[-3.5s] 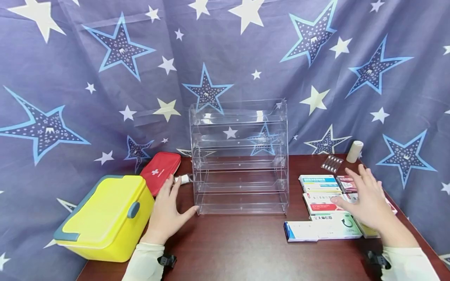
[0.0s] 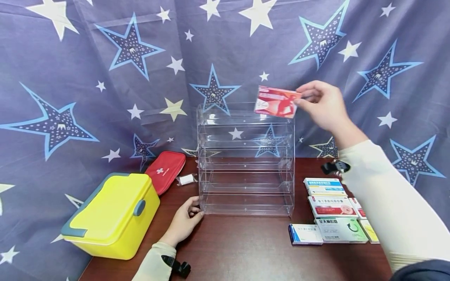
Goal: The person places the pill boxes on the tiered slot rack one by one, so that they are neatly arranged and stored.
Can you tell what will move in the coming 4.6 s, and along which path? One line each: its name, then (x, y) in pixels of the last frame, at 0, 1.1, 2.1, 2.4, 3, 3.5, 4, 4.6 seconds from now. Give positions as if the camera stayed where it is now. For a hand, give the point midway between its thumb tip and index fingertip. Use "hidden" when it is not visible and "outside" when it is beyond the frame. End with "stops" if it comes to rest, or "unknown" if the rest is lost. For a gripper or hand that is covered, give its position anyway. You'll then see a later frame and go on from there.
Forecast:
red pill box: (277, 102) (219, 109) stops
right hand: (291, 97) (229, 103) (227, 105) (231, 105) (309, 130) (331, 173) (330, 181) (330, 182)

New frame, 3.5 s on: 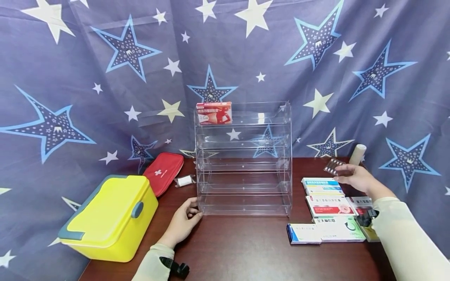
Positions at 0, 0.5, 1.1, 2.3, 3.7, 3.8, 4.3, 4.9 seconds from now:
white pill box with blue and orange stripes: (323, 187) (323, 186) (323, 186) (325, 177) (290, 83) (283, 82) (262, 94) (258, 107)
right hand: (328, 172) (327, 180) (327, 182) (336, 173) (308, 82) (301, 81) (276, 90) (270, 99)

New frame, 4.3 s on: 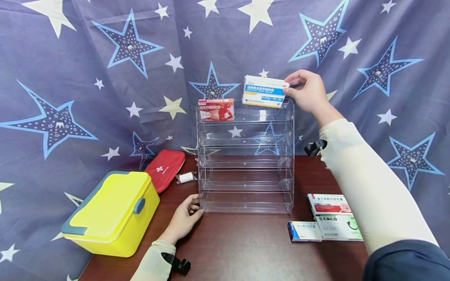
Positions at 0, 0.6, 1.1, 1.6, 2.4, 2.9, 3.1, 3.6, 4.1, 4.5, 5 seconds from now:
white pill box with blue and orange stripes: (265, 91) (260, 104) stops
white and red pill box: (369, 204) (369, 204) (369, 204) (369, 204) (369, 204) (369, 204) (369, 204) (369, 204) (378, 204) stops
right hand: (280, 87) (274, 97) (273, 100) (273, 99) (316, 115) (360, 174) (369, 186) (380, 197) stops

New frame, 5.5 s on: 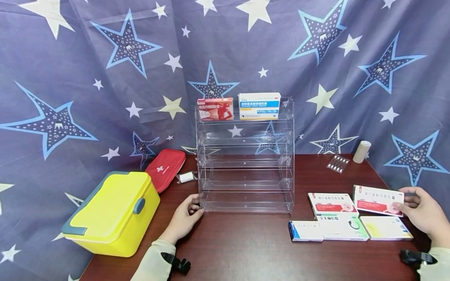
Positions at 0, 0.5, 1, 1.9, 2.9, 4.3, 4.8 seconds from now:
white and red pill box: (378, 201) (379, 195) (378, 174) (265, 124) (219, 132) stops
right hand: (393, 196) (398, 193) (397, 175) (282, 119) (231, 125) (277, 139) (340, 179)

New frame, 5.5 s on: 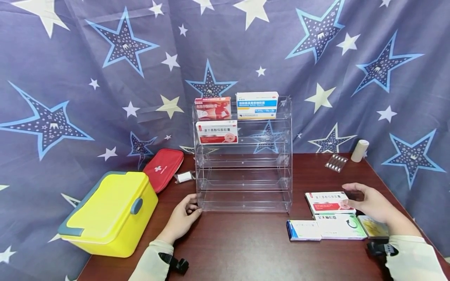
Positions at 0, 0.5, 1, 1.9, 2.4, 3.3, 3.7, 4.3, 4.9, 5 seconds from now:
white and red pill box: (330, 203) (330, 203) (330, 203) (334, 196) (334, 196) (341, 150) (297, 110) (264, 117) (259, 128) (258, 129)
right hand: (336, 194) (334, 196) (336, 196) (345, 191) (344, 190) (360, 153) (318, 111) (279, 112) (271, 120) (271, 121)

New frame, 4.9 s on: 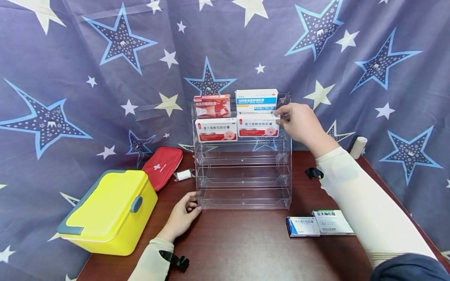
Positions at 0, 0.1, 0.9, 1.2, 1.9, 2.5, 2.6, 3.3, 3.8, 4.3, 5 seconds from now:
yellow and white pill box: (377, 223) (377, 223) (377, 223) (377, 223) (377, 223) (377, 223) (377, 223) (377, 223) (384, 223) (384, 223) (386, 212)
right hand: (270, 118) (271, 119) (272, 119) (273, 118) (296, 129) (363, 183) (370, 191) (384, 213) (387, 216) (388, 215) (395, 203)

